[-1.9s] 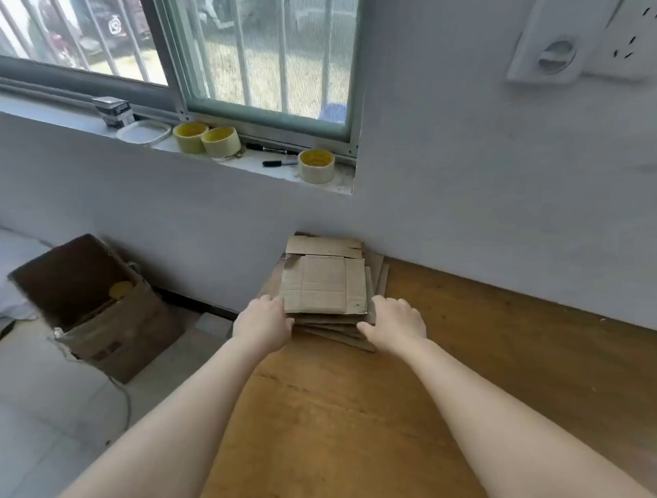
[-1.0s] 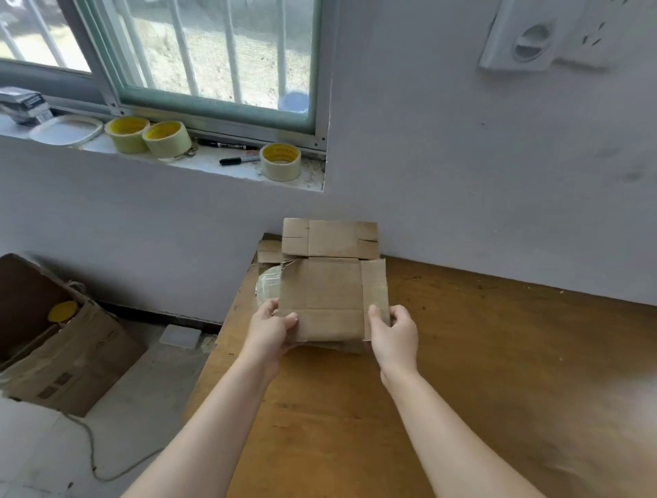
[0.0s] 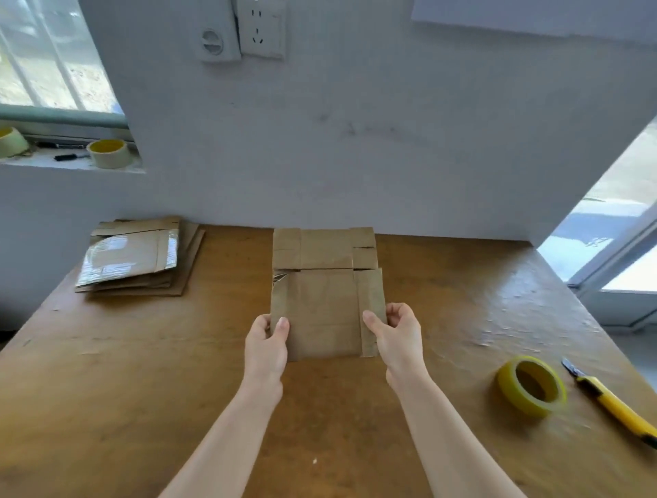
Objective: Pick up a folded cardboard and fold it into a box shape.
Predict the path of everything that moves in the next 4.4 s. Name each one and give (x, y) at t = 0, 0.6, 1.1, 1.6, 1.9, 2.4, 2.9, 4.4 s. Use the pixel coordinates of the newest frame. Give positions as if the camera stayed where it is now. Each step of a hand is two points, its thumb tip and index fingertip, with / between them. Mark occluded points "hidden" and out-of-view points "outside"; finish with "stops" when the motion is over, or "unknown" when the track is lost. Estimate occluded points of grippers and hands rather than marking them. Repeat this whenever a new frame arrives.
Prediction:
small brown cardboard box: (325, 295) (478, 325) (529, 307) (529, 305) (526, 311) (512, 322) (519, 318) (508, 325)
left hand: (280, 319)/(288, 318) (419, 340)/(415, 339) (501, 327)/(462, 314) (535, 301)/(515, 301) (504, 315)/(502, 314) (471, 286)/(454, 283) (472, 310)/(468, 295) (494, 332)/(473, 309)
right hand: (365, 312)/(376, 309) (513, 340)/(522, 340) (547, 312)/(552, 307) (525, 289)/(521, 306) (525, 301)/(531, 264) (502, 303)/(503, 312) (502, 310)/(500, 318) (507, 325)/(509, 301)

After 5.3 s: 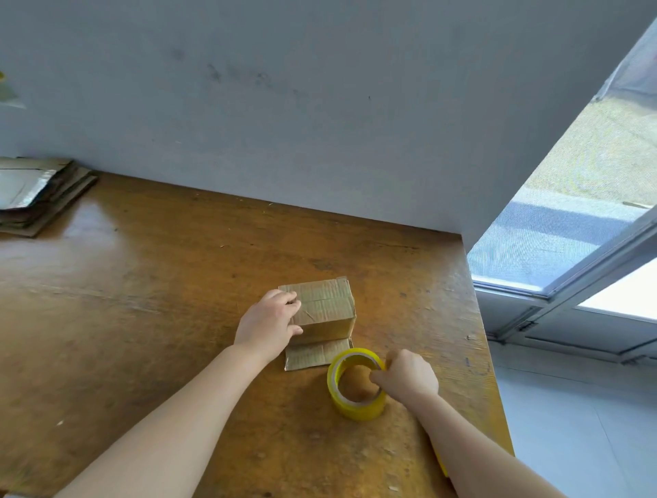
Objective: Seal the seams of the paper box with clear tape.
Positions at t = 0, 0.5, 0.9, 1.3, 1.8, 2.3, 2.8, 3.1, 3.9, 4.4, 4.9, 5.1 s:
small brown cardboard box: (319, 320) (294, 331) (304, 344) (303, 343) (312, 342) (320, 342) stops
yellowish roll of clear tape: (358, 383) (319, 310) (321, 313) (314, 314) (312, 302) (327, 298) (338, 306) (347, 310) (333, 310) stops
left hand: (300, 321)/(300, 292) (275, 320)/(284, 294) (281, 312)/(304, 304) (290, 279)/(284, 309) (282, 280)/(275, 298) (294, 289)/(289, 302) (279, 298)/(286, 305) (273, 300)/(280, 308) (274, 310)/(276, 320) (280, 314)/(276, 321) (274, 327)/(283, 328) (277, 302)/(289, 295)
right hand: (378, 379)/(388, 380) (319, 301)/(325, 280) (312, 302)/(311, 282) (304, 294)/(299, 278) (294, 296)/(313, 285) (310, 267)/(323, 283) (306, 288)/(331, 291) (322, 283)/(341, 291) (305, 284)/(323, 291) stops

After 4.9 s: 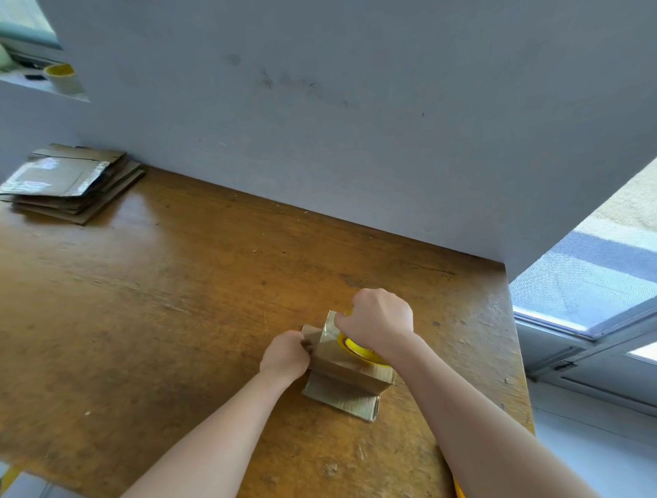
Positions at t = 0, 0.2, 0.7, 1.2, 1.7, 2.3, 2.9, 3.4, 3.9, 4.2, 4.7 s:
small brown cardboard box: (345, 368) (346, 370) (351, 371) (357, 371) (359, 367) (362, 366) (363, 365) (338, 332) (324, 327) (322, 326) (323, 321)
yellowish roll of clear tape: (365, 340) (365, 341) (371, 342) (386, 346) (427, 369) (432, 380) (423, 385) (376, 390) (357, 411) (358, 415) (350, 397)
left hand: (300, 343)/(309, 345) (306, 319)/(318, 312) (328, 320)/(331, 308) (330, 320)/(340, 326) (328, 318)/(329, 308) (330, 317)/(328, 305) (346, 326)/(324, 319) (338, 325)/(329, 299) (324, 323)/(321, 295) (341, 343)/(321, 293) (338, 349)/(325, 292)
right hand: (340, 308)/(359, 318) (340, 305)/(358, 317) (341, 306)/(361, 322) (365, 304)/(383, 333) (393, 322)/(414, 335) (399, 336)/(428, 361) (393, 340)/(414, 356) (366, 345)/(369, 373) (338, 366)/(345, 390) (335, 367)/(344, 387) (331, 371)/(337, 378)

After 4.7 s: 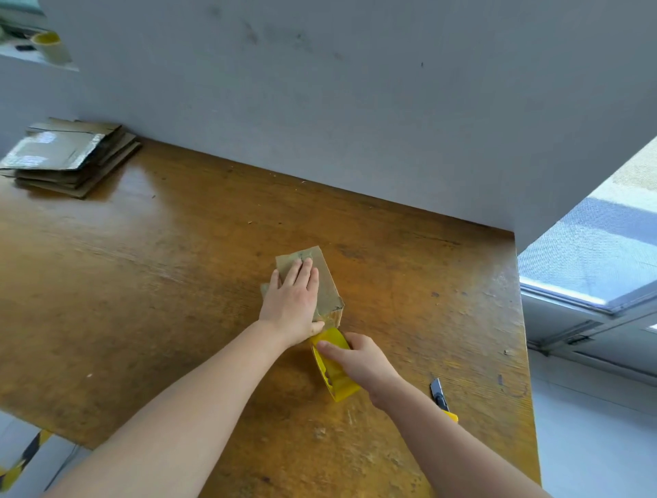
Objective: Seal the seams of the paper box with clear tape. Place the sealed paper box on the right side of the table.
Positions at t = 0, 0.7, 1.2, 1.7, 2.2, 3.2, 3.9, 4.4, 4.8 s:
small brown cardboard box: (312, 291) (316, 282) (316, 282) (316, 282) (316, 282) (316, 282) (305, 279) (297, 278) (298, 283)
yellowish roll of clear tape: (338, 365) (330, 365) (327, 362) (329, 364) (309, 365) (287, 376) (278, 372) (260, 369) (241, 363)
yellow and black utility knife: (449, 414) (449, 414) (449, 414) (442, 437) (369, 360) (360, 346) (367, 380) stops
left hand: (329, 318)/(316, 261) (310, 312)/(304, 327) (325, 327)/(322, 326) (330, 327)/(326, 325) (315, 327)/(316, 323) (308, 329)/(301, 333) (299, 330)/(296, 330) (286, 330)/(288, 328) (288, 361)/(293, 346)
right hand: (318, 339)/(326, 347) (318, 341)/(322, 343) (375, 348)/(391, 342) (423, 410)/(445, 405) (366, 318)/(362, 306) (339, 330)/(332, 329) (308, 321)/(320, 279) (283, 314)/(296, 276) (302, 315)/(299, 271)

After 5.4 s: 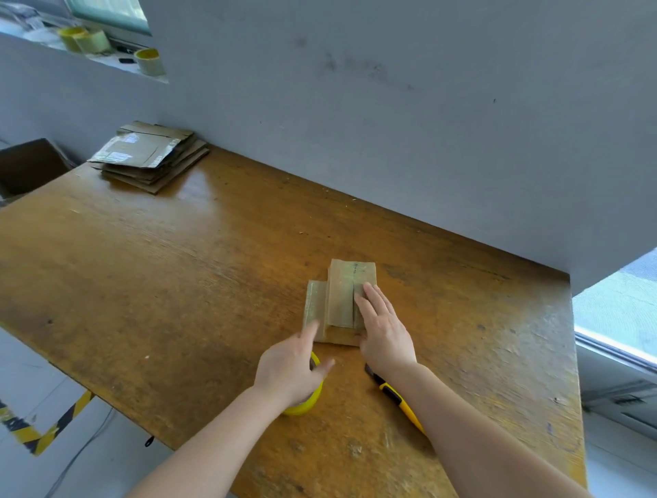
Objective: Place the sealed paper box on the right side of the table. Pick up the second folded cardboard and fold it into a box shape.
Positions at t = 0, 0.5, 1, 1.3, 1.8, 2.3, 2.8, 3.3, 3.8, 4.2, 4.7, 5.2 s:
small brown cardboard box: (346, 301) (347, 298) (347, 292) (350, 278) (358, 285) (392, 298) (506, 303) (557, 281) (564, 277) stops
left hand: (338, 354)/(319, 309) (339, 325)/(334, 274) (349, 314)/(325, 266) (329, 278)/(321, 269) (317, 292)/(318, 278) (371, 295)/(362, 294) (498, 285)/(489, 304) (546, 269)/(540, 286) (564, 270)/(551, 252) (477, 261)/(471, 236) (276, 293)/(268, 258) outside
right hand: (366, 328)/(358, 287) (355, 332)/(356, 288) (380, 315)/(392, 287) (392, 292)/(375, 304) (385, 312)/(405, 283) (407, 314)/(415, 301) (556, 307)/(556, 300) (610, 295)/(602, 288) (619, 289)/(614, 283) (582, 275)/(590, 258) (403, 273)/(414, 223) (125, 310)/(118, 243)

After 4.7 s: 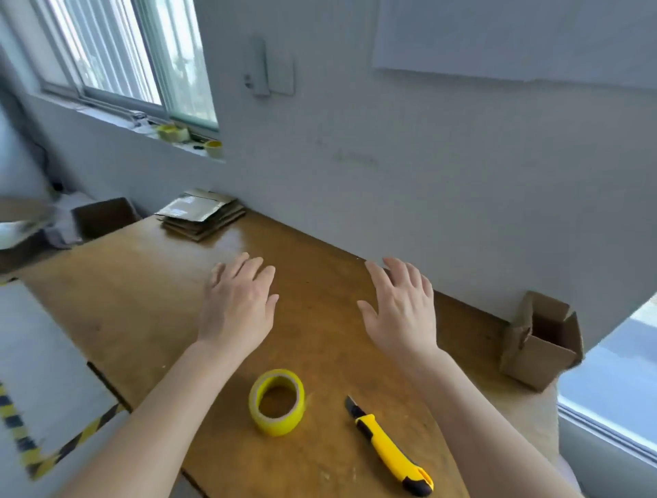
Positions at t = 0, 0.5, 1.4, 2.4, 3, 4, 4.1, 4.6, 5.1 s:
flattened cardboard box with shiny tape remnants: (195, 205) (195, 205) (195, 205) (198, 211) (196, 206) (221, 264) (227, 273) (304, 309) (388, 345)
left hand: (266, 306)/(264, 280) (40, 317)/(35, 285) (59, 227)/(68, 222) (162, 209)/(158, 214) (152, 205)/(155, 202) (149, 267)/(157, 261) (155, 275)/(164, 270) (232, 311)/(242, 306) (315, 332)/(325, 333)
right hand: (361, 300)/(371, 263) (162, 304)/(169, 258) (133, 224)/(142, 201) (194, 214)/(210, 216) (200, 212)/(206, 211) (215, 292)/(221, 292) (220, 304)/(224, 304) (334, 348)/(316, 354) (395, 374)/(393, 358)

